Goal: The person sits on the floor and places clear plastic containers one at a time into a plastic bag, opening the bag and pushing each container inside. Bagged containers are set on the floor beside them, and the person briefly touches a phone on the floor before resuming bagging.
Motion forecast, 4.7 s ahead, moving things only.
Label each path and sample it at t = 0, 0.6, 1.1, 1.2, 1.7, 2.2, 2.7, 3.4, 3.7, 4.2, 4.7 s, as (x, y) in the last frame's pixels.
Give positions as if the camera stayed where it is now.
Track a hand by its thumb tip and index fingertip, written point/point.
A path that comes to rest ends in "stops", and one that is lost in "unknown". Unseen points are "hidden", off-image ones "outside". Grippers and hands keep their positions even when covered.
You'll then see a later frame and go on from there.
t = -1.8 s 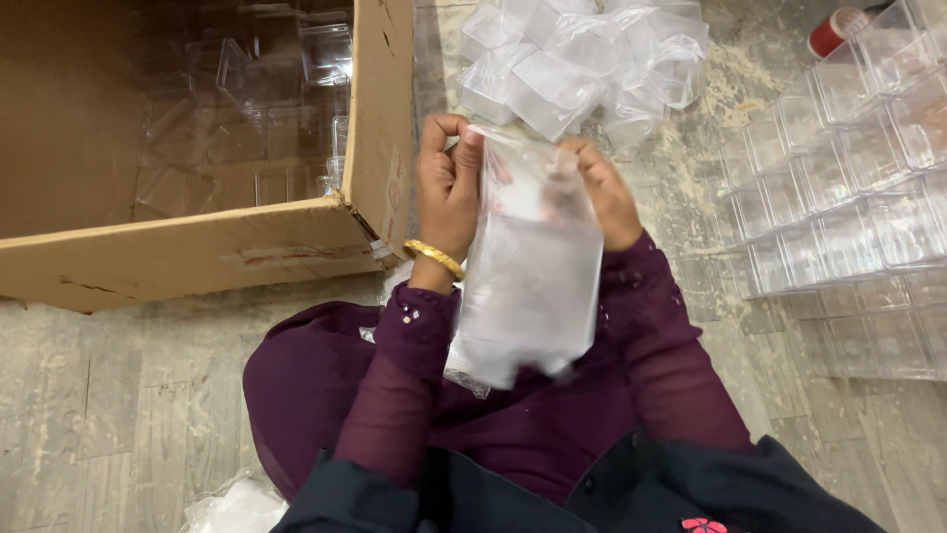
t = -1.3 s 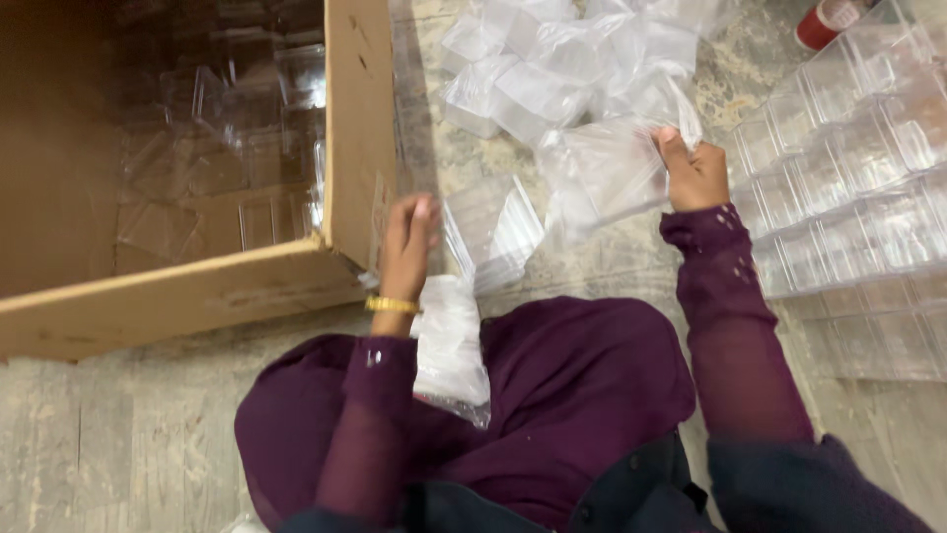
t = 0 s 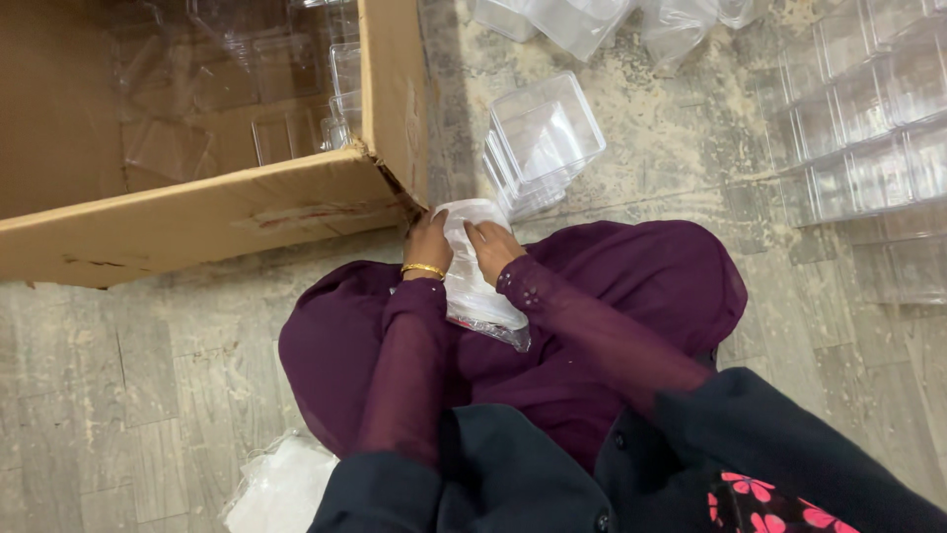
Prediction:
packet of plastic bags: (479, 278) (483, 272) (478, 266) (477, 269) (478, 281) (472, 281) (468, 280) (473, 283) (476, 291) (483, 295) (505, 326)
bunch of translucent plastic bags: hidden hidden hidden hidden hidden hidden hidden hidden (439, 225) (435, 213) outside
left hand: (440, 234)/(448, 204) (448, 224)/(451, 188) (457, 210)/(461, 211) (457, 212)/(457, 212) (465, 263)/(473, 251) (459, 252)/(460, 244) (454, 239)/(455, 214) (451, 237)/(443, 200) (465, 238)/(454, 215) (467, 231)/(440, 222) (447, 159)/(480, 174)
right hand: (483, 248)/(462, 213) (482, 294)/(475, 283) (491, 283)/(492, 280) (491, 284)/(490, 282) (486, 235)/(463, 208) (473, 221)/(462, 209) (467, 217)/(465, 213) (463, 216)/(457, 208) (457, 204)/(455, 188) (463, 204)/(459, 190) (579, 26)/outside

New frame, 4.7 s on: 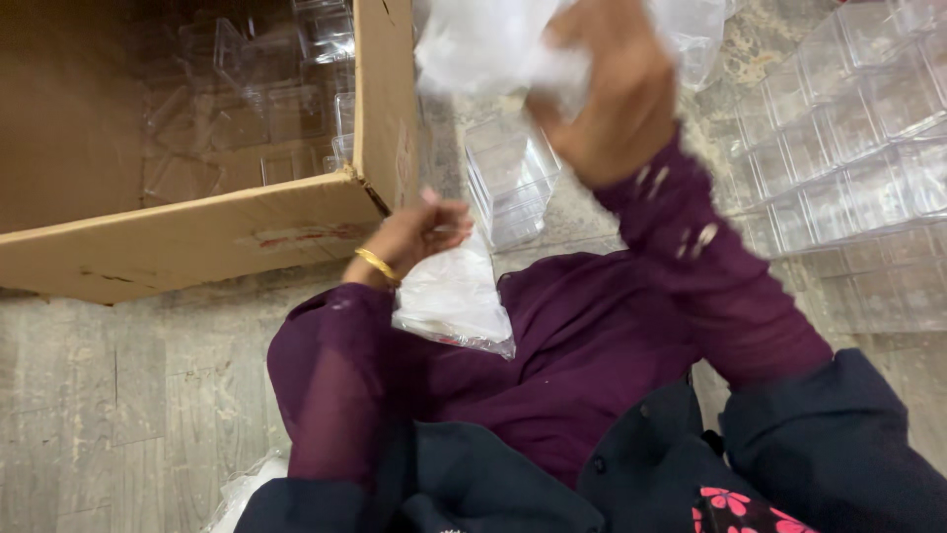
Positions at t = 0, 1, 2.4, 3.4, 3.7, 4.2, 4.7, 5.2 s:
bunch of translucent plastic bags: (488, 44) (458, 219) (482, 252) (496, 236) (495, 239) (492, 268) (465, 226) (475, 246)
clear plastic container: (511, 160) (511, 160) (511, 160) (511, 160) (511, 160) (534, 179) (508, 209) (589, 80)
translucent plastic bag: hidden hidden (489, 221) (532, 191) (534, 200) (546, 188) (503, 218) (588, 88)
left hand: (432, 191)/(464, 206) (447, 195)/(456, 181) (423, 155)/(441, 168) (471, 127)/(469, 138) (480, 132)/(486, 131) (478, 170)/(470, 165) (488, 121)/(478, 118) (442, 157)/(457, 174)
right hand: (529, 74)/(551, 50) (482, 186)/(496, 180) (524, 146)/(514, 165) (567, 98)/(559, 99) (569, 119)/(559, 116) (550, 184)/(552, 190) (525, 164)/(494, 171) (636, 45)/(626, 68)

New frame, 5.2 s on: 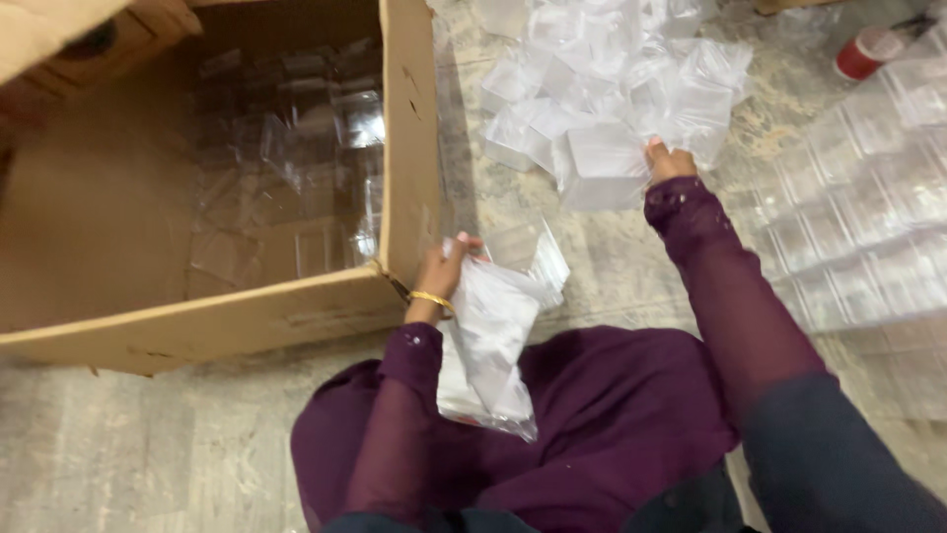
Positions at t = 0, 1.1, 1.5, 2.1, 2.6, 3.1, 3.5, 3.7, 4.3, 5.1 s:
bunch of translucent plastic bags: (496, 318) (514, 319) (503, 321) (510, 303) (509, 302) (515, 307) (515, 292) (488, 300) (486, 303) (499, 297)
clear plastic container: (525, 259) (525, 259) (525, 259) (525, 259) (525, 259) (537, 262) (544, 268) (515, 298) (702, 107) (702, 108)
translucent plastic bag: hidden (520, 305) (542, 327) (551, 282) (543, 265) (537, 265) (544, 270) (512, 300) (702, 107) (702, 108)
left hand: (464, 234)/(479, 248) (483, 235)/(493, 237) (459, 245)/(463, 249) (481, 238)/(476, 243) (491, 218)/(497, 224) (490, 240)/(486, 244) (500, 217)/(498, 217) (498, 211)/(489, 212) (450, 223)/(477, 244) (463, 216)/(488, 234)
right hand: (648, 128)/(640, 147) (522, 235)/(514, 230) (593, 225)/(582, 255) (545, 205)/(543, 208) (553, 205)/(543, 208) (542, 231)/(546, 238) (558, 205)/(527, 226) (537, 236)/(516, 248) (738, 111)/(728, 114) (503, 260)/(501, 255)

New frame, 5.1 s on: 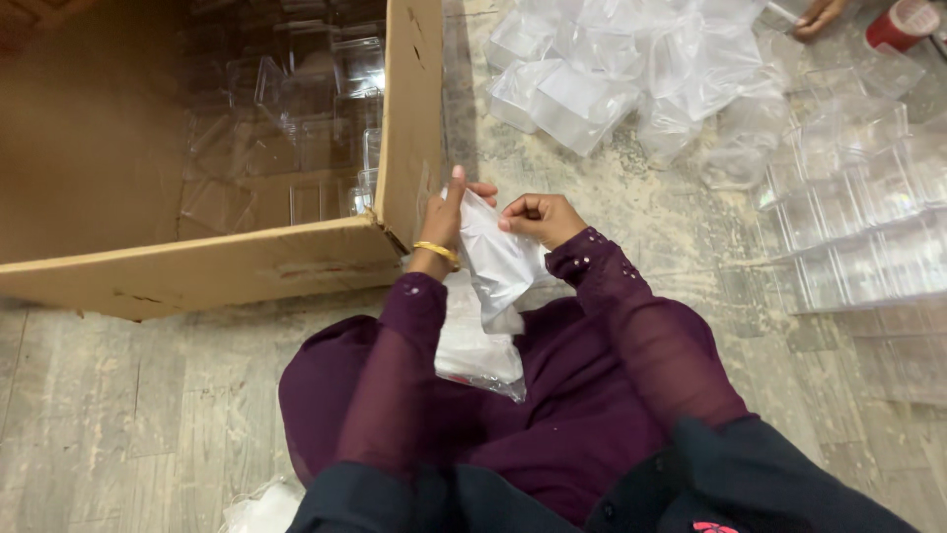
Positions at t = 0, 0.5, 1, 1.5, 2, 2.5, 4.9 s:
bunch of translucent plastic bags: (496, 261) (508, 277) (497, 289) (516, 295) (511, 287) (514, 287) (487, 308)
clear plastic container: (527, 243) (527, 243) (527, 243) (527, 243) (527, 243) (527, 243) (596, 163)
translucent plastic bag: hidden hidden hidden (526, 277) (531, 261) (526, 261) (595, 163)
left hand: (463, 174)/(488, 195) (490, 190)/(491, 206) (467, 221)/(472, 243) (498, 223)/(506, 242) (488, 225)/(479, 237) (494, 208)/(491, 206) (453, 223)/(473, 239)
right hand: (502, 223)/(500, 218) (519, 210)/(516, 206) (609, 209)/(589, 226) (536, 230)/(530, 240) (614, 204)/(587, 217) (555, 200)/(548, 191) (628, 170)/(633, 140)

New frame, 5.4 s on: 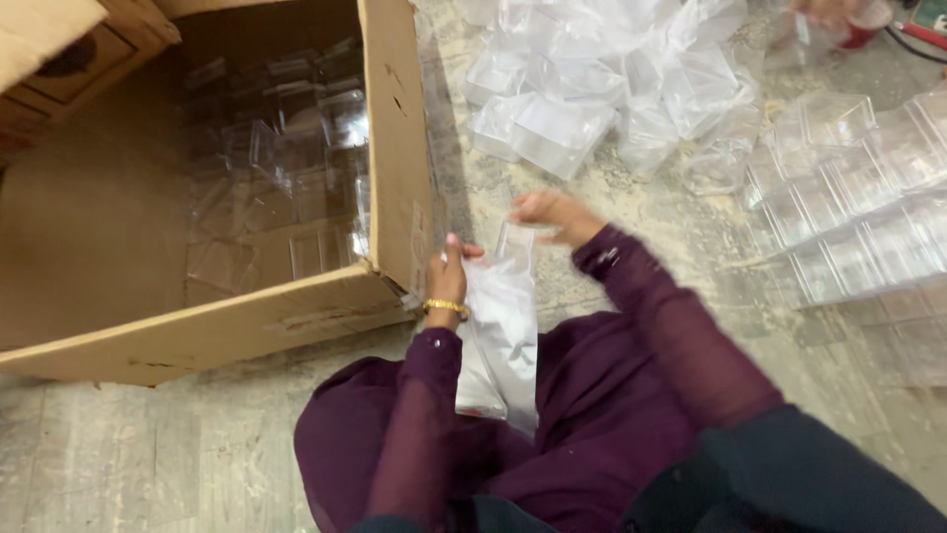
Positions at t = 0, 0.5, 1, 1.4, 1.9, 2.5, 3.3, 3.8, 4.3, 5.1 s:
bunch of translucent plastic bags: (500, 329) (518, 332) (534, 341) (533, 349) (540, 346) (523, 324) (527, 332) (508, 345) (524, 313) (860, 290)
clear plastic container: (515, 249) (515, 249) (515, 249) (515, 249) (514, 250) (515, 253) (543, 277) (544, 297) hidden hidden
translucent plastic bag: hidden (537, 331) (552, 343) (579, 322) (544, 295) (526, 287) (547, 290) (544, 299) hidden hidden
left hand: (452, 231)/(479, 251) (490, 255)/(494, 248) (494, 257)/(514, 266) (508, 292)/(509, 294) (503, 293)/(489, 280) (485, 260)/(484, 245) (506, 241)/(504, 244) (495, 258)/(484, 254) (508, 240)/(511, 241) outside
right hand: (523, 241)/(501, 215) (529, 254)/(523, 252) (548, 243)/(555, 275) (607, 231)/(598, 261) (544, 239)/(523, 223) (548, 244)/(539, 227) (558, 244)/(540, 253) (558, 251)/(554, 254) (610, 167)/(609, 141) (777, 329)/(819, 321)

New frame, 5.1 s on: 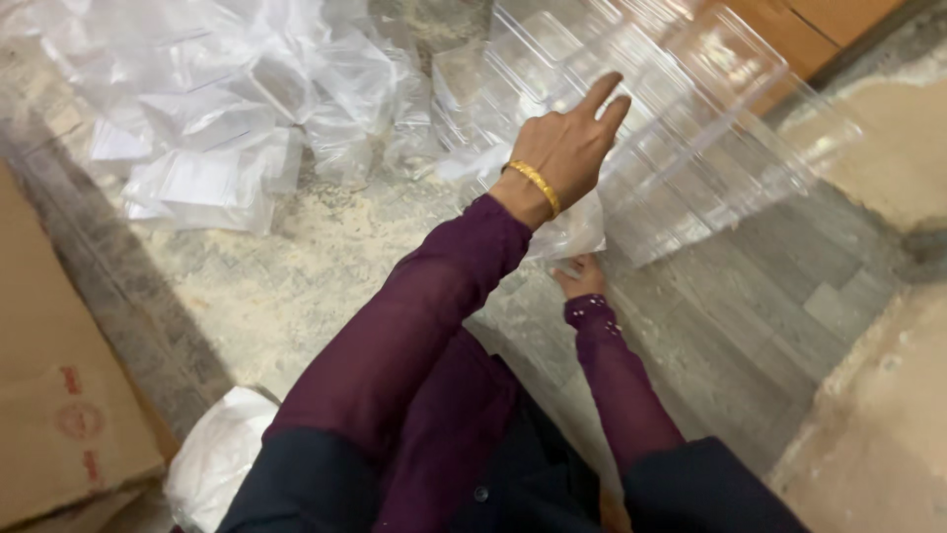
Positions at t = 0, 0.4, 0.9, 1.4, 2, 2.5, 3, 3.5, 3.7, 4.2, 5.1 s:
bunch of translucent plastic bags: (555, 222) (521, 165) (385, 237) (130, 467) (131, 491) (191, 480) (119, 506) (185, 369) (187, 376) (239, 366) (160, 451)
stack of clear plastic containers: (636, 148) (631, 118) (471, 168) (166, 295) (54, 331) stops
clear plastic container: hidden hidden hidden hidden outside outside outside outside outside (53, 296) (353, 207)
translucent plastic bag: hidden hidden hidden hidden hidden (193, 456) (91, 429) (171, 298) (126, 280) (185, 238) (388, 194)
left hand: (592, 142)/(621, 97) (622, 114)/(641, 89) (467, 174)/(468, 178) (47, 367)/(73, 322) outside/(40, 412) (66, 409)/(116, 406) outside outside/(18, 283) outside (76, 293)/(89, 294) outside/(54, 337)
right hand: (546, 260)/(572, 237) (533, 257)/(553, 233) (484, 270)/(485, 244) (314, 331)/(286, 289) (138, 449)/(99, 399) (148, 366)/(138, 358) (170, 214)/(197, 246) (131, 181)/(121, 179) (137, 156)/(119, 148) (187, 203)/(189, 214) (390, 129)/(396, 135)

